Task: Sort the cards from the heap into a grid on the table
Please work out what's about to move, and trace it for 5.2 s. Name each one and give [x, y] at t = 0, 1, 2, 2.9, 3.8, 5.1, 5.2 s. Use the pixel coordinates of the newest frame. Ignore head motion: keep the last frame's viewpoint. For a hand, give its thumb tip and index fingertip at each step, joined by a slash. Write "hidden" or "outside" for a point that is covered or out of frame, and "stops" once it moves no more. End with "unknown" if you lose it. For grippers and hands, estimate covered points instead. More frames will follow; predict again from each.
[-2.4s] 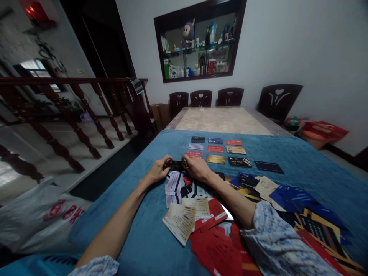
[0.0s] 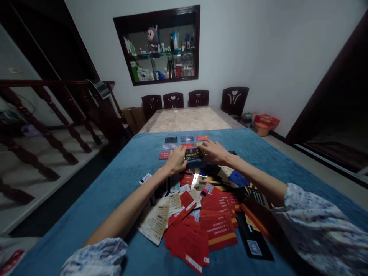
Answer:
black card with gold print: [193, 154] [207, 153] stops
left hand: [187, 161]/[189, 152] [201, 159]/[201, 155] [199, 159]/[201, 156] [174, 156]/[176, 159] [151, 188]/[149, 179] [144, 189]/[147, 180] [143, 188]/[148, 180]
right hand: [203, 160]/[197, 150] [216, 158]/[212, 153] [216, 158]/[212, 155] [198, 147]/[196, 149] [158, 172]/[153, 173] [155, 183]/[153, 179] [154, 183]/[153, 179]

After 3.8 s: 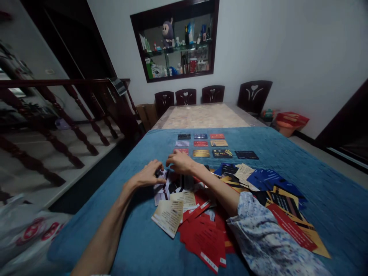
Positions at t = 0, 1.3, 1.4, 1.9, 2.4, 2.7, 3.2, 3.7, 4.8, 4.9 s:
pale lavender card: [162, 176] [160, 175] [160, 175] [159, 174] [161, 167] [162, 165] [163, 164] [162, 164] [176, 148] [177, 147]
left hand: [164, 181]/[162, 173] [158, 182]/[161, 174] [157, 181]/[161, 174] [155, 177]/[157, 176] [154, 167]/[160, 168] [154, 168]/[160, 164] [156, 171]/[162, 164] [157, 172]/[163, 159] [167, 155]/[172, 151] [169, 153]/[174, 149]
right hand: [172, 167]/[167, 168] [168, 177]/[166, 173] [168, 177]/[166, 173] [166, 173]/[166, 173] [170, 163]/[166, 161] [172, 163]/[167, 160] [173, 168]/[167, 159] [172, 167]/[168, 158] [182, 155]/[182, 149] [184, 152]/[184, 148]

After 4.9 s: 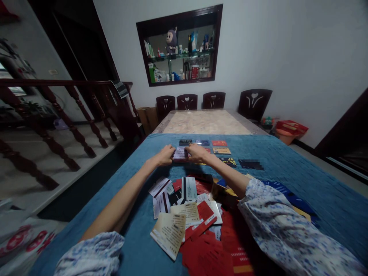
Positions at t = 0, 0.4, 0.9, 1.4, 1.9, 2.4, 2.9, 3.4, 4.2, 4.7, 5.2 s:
left hand: [171, 160]/[175, 155] [177, 154]/[180, 151] [177, 154]/[180, 152] [176, 154]/[179, 153] [176, 154]/[179, 152] [167, 154]/[171, 151] [159, 165]/[163, 161] [158, 184]/[156, 184] [157, 191]/[157, 185] [156, 185]/[158, 182] [155, 189]/[159, 181]
right hand: [186, 159]/[186, 154] [190, 154]/[190, 151] [191, 154]/[190, 150] [190, 153]/[189, 150] [189, 154]/[188, 150] [189, 152]/[189, 148] [181, 157]/[179, 158] [167, 182]/[160, 178] [167, 187]/[160, 180] [166, 187]/[162, 179] [168, 181]/[166, 178]

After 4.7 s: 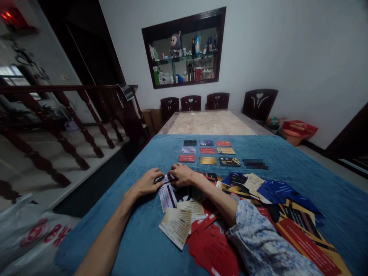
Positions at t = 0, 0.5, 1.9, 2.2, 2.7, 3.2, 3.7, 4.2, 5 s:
pale lavender card: [164, 180] [164, 180] [166, 170] [167, 170] [167, 169] stops
left hand: [162, 183]/[164, 180] [162, 186]/[166, 179] [159, 172]/[165, 167] [160, 172]/[166, 167] [161, 176]/[166, 165] [161, 177]/[164, 165] [163, 174]/[164, 166] [163, 176]/[165, 167] [162, 174]/[166, 164]
right hand: [172, 184]/[168, 177] [174, 179]/[172, 176] [175, 169]/[169, 164] [177, 170]/[171, 165] [178, 172]/[172, 165] [178, 174]/[174, 167] [171, 172]/[174, 170] [174, 175]/[174, 168] [177, 173]/[177, 165]

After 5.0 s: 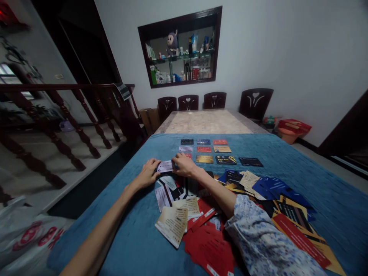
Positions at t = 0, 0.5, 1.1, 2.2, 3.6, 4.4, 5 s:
pale lavender card: [165, 166] [174, 158] [182, 149] [185, 148] stops
left hand: [159, 173]/[163, 163] [168, 165]/[172, 157] [177, 154]/[179, 150] [179, 152]/[181, 151] [178, 153]/[180, 151] [194, 162]/[198, 158] [204, 183]/[210, 178]
right hand: [173, 172]/[173, 164] [182, 164]/[182, 158] [190, 153]/[189, 149] [192, 152]/[191, 149] [201, 150]/[199, 151] [219, 159]/[218, 161] [227, 190]/[224, 186]

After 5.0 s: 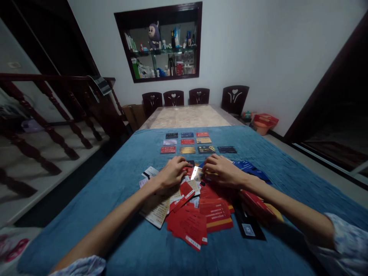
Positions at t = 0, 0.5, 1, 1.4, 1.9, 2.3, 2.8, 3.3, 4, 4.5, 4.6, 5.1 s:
heap of mixed cards: [189, 202] [192, 201] [193, 199] [191, 191] [186, 180] [183, 177] [179, 176] [178, 178] [176, 180] stops
left hand: [185, 171]/[191, 167] [178, 237]/[197, 211] [184, 231]/[201, 220] [183, 212]/[197, 205] [177, 188]/[186, 179] [174, 177]/[177, 167] [158, 166]/[161, 164] [158, 164]/[161, 163] [159, 168]/[162, 167] [161, 171]/[163, 167] stops
right hand: [205, 175]/[203, 173] [217, 240]/[197, 208] [213, 229]/[199, 209] [203, 207]/[195, 195] [191, 185]/[184, 177] [184, 177]/[178, 168] [182, 173]/[178, 168] [177, 167]/[177, 164] [164, 176]/[166, 168] [168, 172]/[167, 165] [166, 172]/[166, 165] [170, 167]/[169, 167]

